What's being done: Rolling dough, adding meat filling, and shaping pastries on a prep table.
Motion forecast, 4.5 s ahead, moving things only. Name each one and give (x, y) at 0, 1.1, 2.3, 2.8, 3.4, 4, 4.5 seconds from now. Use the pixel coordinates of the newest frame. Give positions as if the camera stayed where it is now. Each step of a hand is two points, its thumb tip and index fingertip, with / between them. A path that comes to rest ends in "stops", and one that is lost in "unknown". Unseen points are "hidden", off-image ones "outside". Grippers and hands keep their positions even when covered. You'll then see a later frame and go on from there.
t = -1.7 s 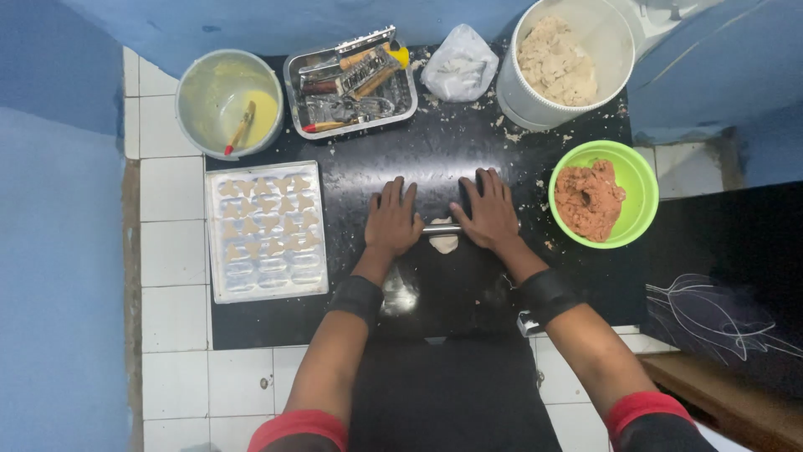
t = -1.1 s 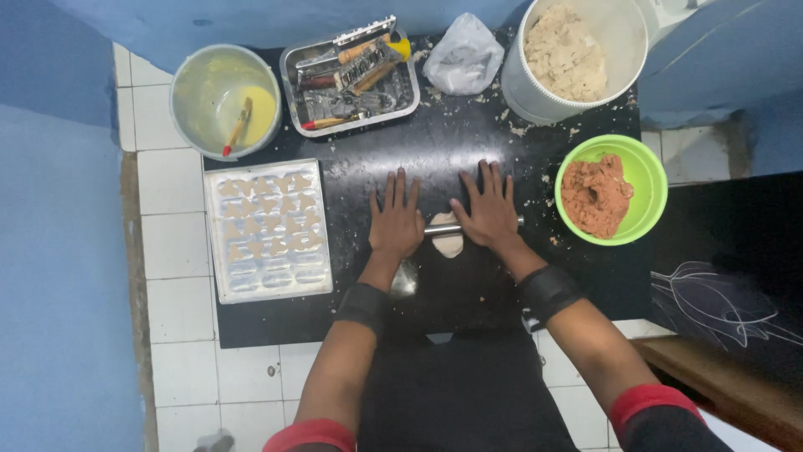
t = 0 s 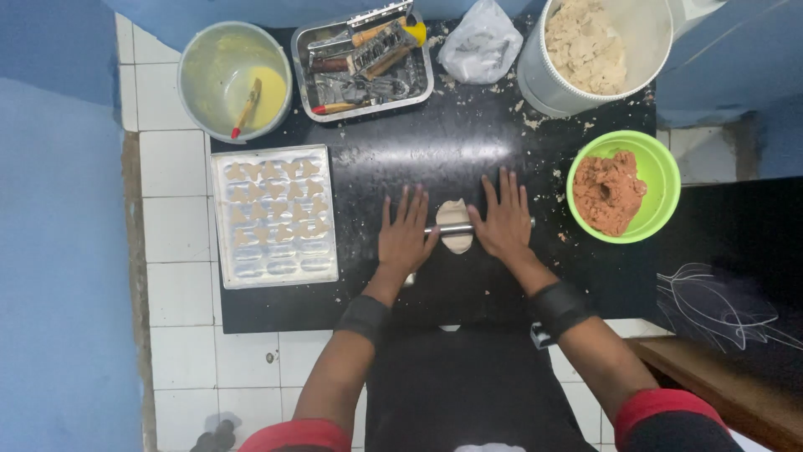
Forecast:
steel rolling pin: (462, 227) (468, 264) (464, 218) (470, 267) (465, 218) (468, 286) (524, 206)
lump of pale dough: (454, 226) (456, 242) (451, 237) (453, 241) (452, 234) (455, 243) (456, 234)
left hand: (438, 228)/(424, 192) (438, 263)/(420, 224) (426, 200)/(409, 167) (428, 280)/(424, 245) (427, 207)/(416, 173) (436, 302)/(448, 275) (464, 274)/(465, 229)
right hand: (470, 208)/(486, 175) (472, 246)/(485, 213) (467, 189)/(482, 162) (475, 263)/(483, 232) (470, 193)/(484, 165) (487, 266)/(484, 247) (527, 217)/(536, 198)

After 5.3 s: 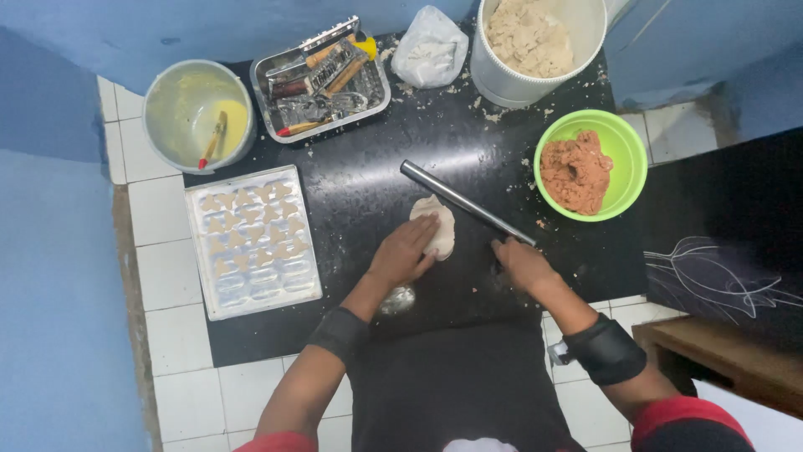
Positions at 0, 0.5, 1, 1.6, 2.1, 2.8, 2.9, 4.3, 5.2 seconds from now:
lump of pale dough: (434, 227) (430, 229) (430, 229) (430, 229) (432, 227) (435, 242) (436, 243) (439, 268) (439, 268)
small metal cookie cutter: (501, 267) (447, 230) (432, 227) (447, 216) hidden hidden hidden hidden hidden
left hand: (437, 254)/(436, 219) (410, 252)/(410, 217) (410, 252)/(406, 218) (417, 221)/(407, 189) (420, 213)/(421, 199) (421, 246)/(418, 230) (422, 246)/(419, 233) (421, 243)/(416, 214) (415, 246)/(411, 221)
right hand: (503, 280)/(500, 249) (447, 238)/(449, 222) (435, 235)/(427, 228) (446, 226)/(443, 211) (441, 212)/(436, 190) (451, 239)/(451, 225) (451, 238)/(452, 227) (446, 227)/(432, 205) (429, 223)/(426, 218)

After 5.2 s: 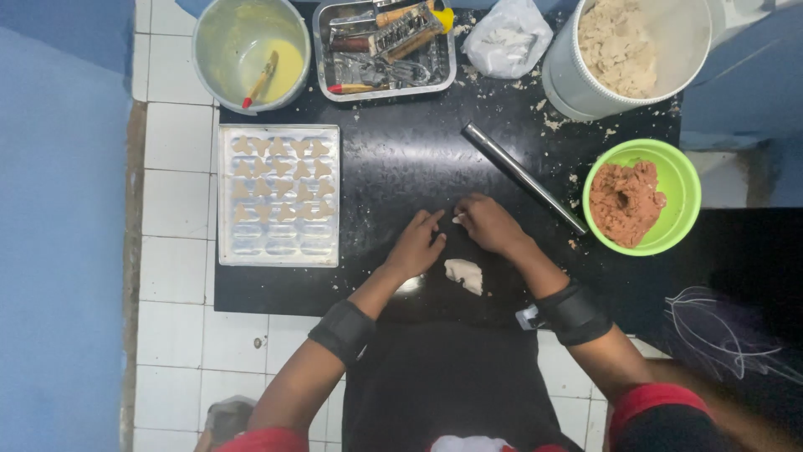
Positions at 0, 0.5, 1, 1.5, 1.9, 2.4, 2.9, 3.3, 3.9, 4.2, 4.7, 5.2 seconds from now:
steel rolling pin: (524, 178) (524, 178) (524, 178) (524, 178) (524, 178) (524, 178) (524, 178) (524, 178) (524, 178) (524, 178) (519, 189) (464, 219)
lump of pale dough: (464, 274) (464, 274) (464, 274) (464, 274) (464, 274) (455, 254) (431, 238) (444, 227) (457, 226) (464, 226) (476, 225) (468, 221)
small dough cutout: (458, 217) (397, 213) (252, 231) (252, 243) (252, 252) stops
left hand: (442, 238)/(442, 211) (392, 216)/(389, 212) (245, 237)/(243, 233) (259, 239)/(262, 228) (352, 239)/(355, 228) (442, 236)/(441, 232) (439, 205)/(440, 223) (449, 199)/(453, 210) (486, 257)/(466, 204) (482, 266)/(470, 211) (483, 263)/(488, 217) (429, 222)/(415, 214)
right hand: (462, 217)/(459, 211) (399, 211)/(400, 200) (258, 234)/(257, 225) (276, 236)/(278, 225) (404, 265)/(407, 235) (459, 271)/(449, 236) (457, 248)/(458, 222) (488, 244)/(488, 210) (470, 237)/(468, 219) (476, 248)/(470, 220) (534, 213)/(526, 184) (491, 220)/(501, 205)

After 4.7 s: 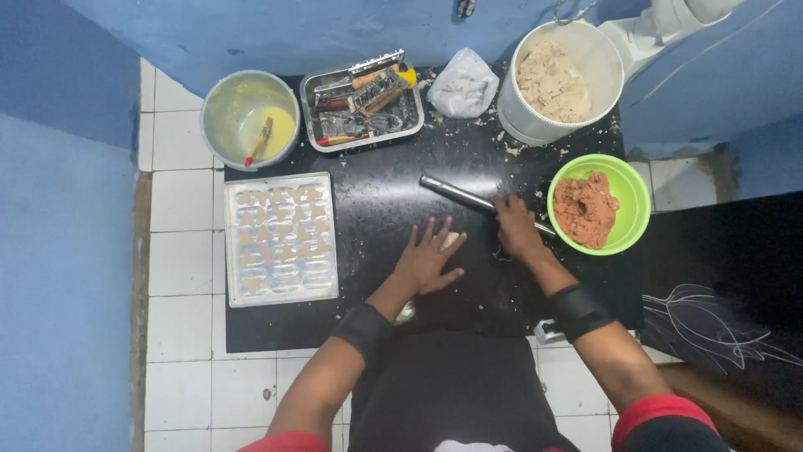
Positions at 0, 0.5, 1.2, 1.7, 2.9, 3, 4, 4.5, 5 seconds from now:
steel rolling pin: (488, 206) (440, 237) (438, 231) (440, 240) (442, 230) (443, 236) (445, 238) (445, 224) (444, 223)
left hand: (459, 275)/(460, 233) (409, 242)/(396, 236) (401, 221)/(395, 208) (407, 234)/(400, 204) (413, 223)/(405, 192) (414, 233)/(407, 204) (416, 254)/(408, 232) (416, 220)/(399, 194) (414, 220)/(403, 197)
right hand: (504, 227)/(494, 201) (463, 234)/(471, 221) (467, 213)/(474, 203) (467, 227)/(471, 199) (460, 219)/(471, 188) (460, 229)/(474, 199) (453, 246)/(460, 216) (461, 220)/(461, 191) (460, 223)/(463, 195)

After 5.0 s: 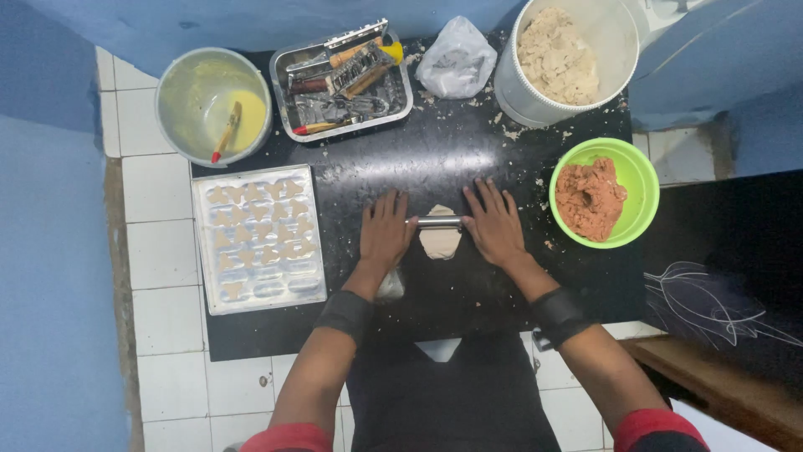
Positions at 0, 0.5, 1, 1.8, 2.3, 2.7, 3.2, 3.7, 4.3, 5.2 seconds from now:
steel rolling pin: (447, 221) (443, 248) (447, 226) (459, 212) (480, 199) stops
small metal cookie cutter: hidden hidden hidden hidden (506, 261) (469, 245) (437, 229) (466, 230) (473, 223) (484, 215)
left hand: (414, 219)/(402, 194) (425, 276)/(406, 235) (424, 223)/(400, 189) (438, 291)/(447, 262) (464, 273)/(464, 233) (414, 249)/(400, 212) (418, 254)/(404, 215) (424, 229)/(427, 199) (427, 238)/(435, 220) (424, 250)/(421, 232)
right hand: (464, 221)/(466, 190) (469, 267)/(474, 229) (467, 218)/(473, 185) (481, 236)/(488, 217) (506, 233)/(512, 208) (471, 257)/(470, 241) (433, 237)/(429, 230) (466, 234)/(464, 215) (452, 240)/(453, 232) (451, 249)/(452, 238)

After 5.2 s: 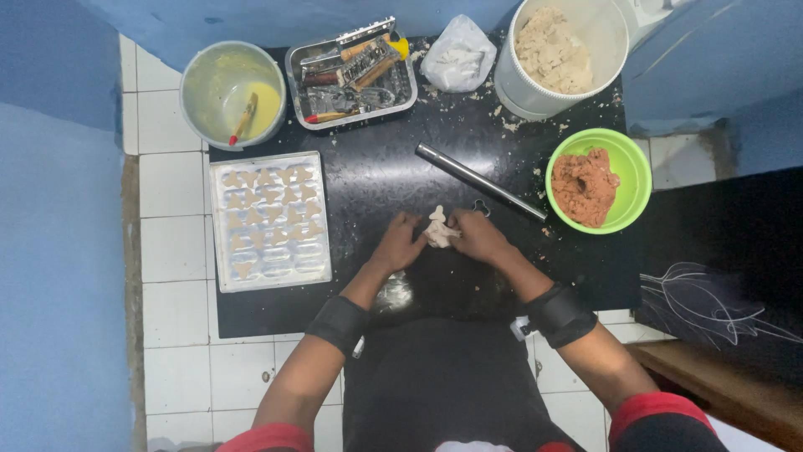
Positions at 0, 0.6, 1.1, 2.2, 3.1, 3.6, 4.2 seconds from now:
lump of pale dough: (439, 234) (450, 252) stops
small dough cutout: (438, 215) (437, 216) (440, 216) (404, 212) (231, 266) (231, 267) hidden
left hand: (427, 237)/(424, 222) (420, 245)/(427, 229) (412, 252)/(419, 235) (383, 250)/(392, 239) (227, 284)/(235, 270) (237, 282)/(246, 270) (281, 272)/(286, 266)
right hand: (453, 237)/(453, 227) (443, 229)/(445, 204) (442, 224)/(444, 207) (411, 219)/(417, 213) (274, 264)/(270, 260) (276, 273)/(269, 267) (333, 253)/(336, 244)

